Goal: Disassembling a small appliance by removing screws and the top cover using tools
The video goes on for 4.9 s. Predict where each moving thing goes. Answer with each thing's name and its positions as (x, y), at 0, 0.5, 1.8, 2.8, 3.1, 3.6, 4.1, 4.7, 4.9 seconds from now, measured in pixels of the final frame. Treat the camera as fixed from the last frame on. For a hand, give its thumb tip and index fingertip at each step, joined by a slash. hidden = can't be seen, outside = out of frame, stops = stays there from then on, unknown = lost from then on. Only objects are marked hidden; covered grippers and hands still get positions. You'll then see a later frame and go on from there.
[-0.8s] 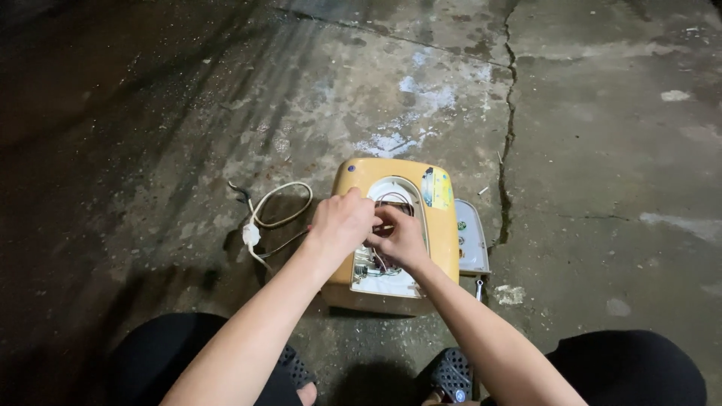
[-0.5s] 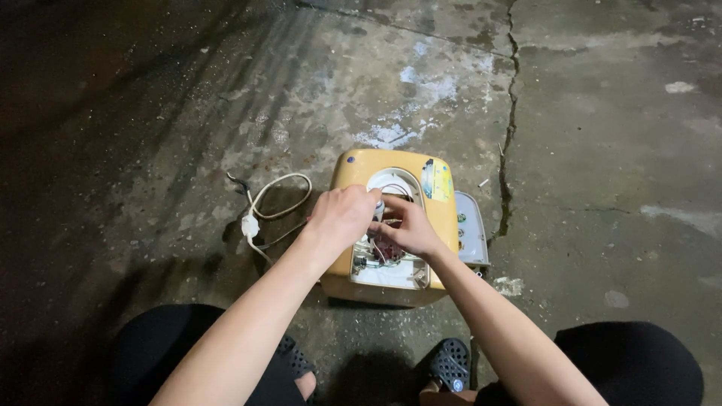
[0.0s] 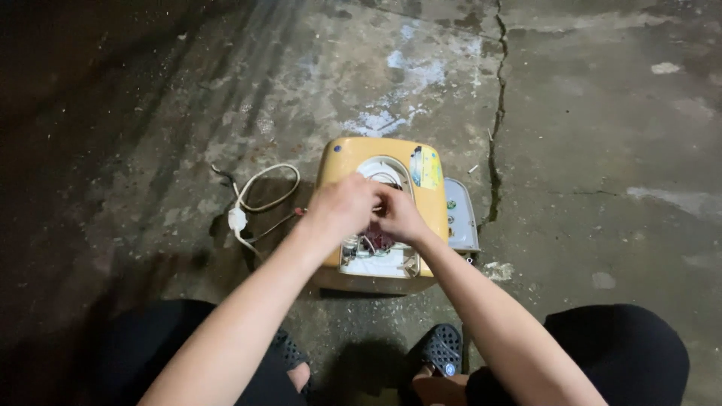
blue and grey screwdriver: (359, 207) (350, 211) (323, 156) (322, 148) (322, 149) (323, 149) (325, 149) (318, 154) (317, 160)
left hand: (372, 201)/(372, 196) (361, 236)/(352, 230) (353, 170)/(350, 168) (350, 154)/(346, 160) (353, 154)/(350, 161) (354, 154)/(349, 160) (356, 156)/(352, 161) (350, 159)/(348, 168) (347, 168)/(344, 175)
right hand: (365, 218)/(366, 207) (360, 227)/(363, 194) (362, 248)/(360, 246) (365, 236)/(367, 231) (362, 228)/(365, 228) (367, 231)/(370, 228) (368, 242)/(371, 238) (437, 176)/(440, 172) (480, 219)/(483, 221)

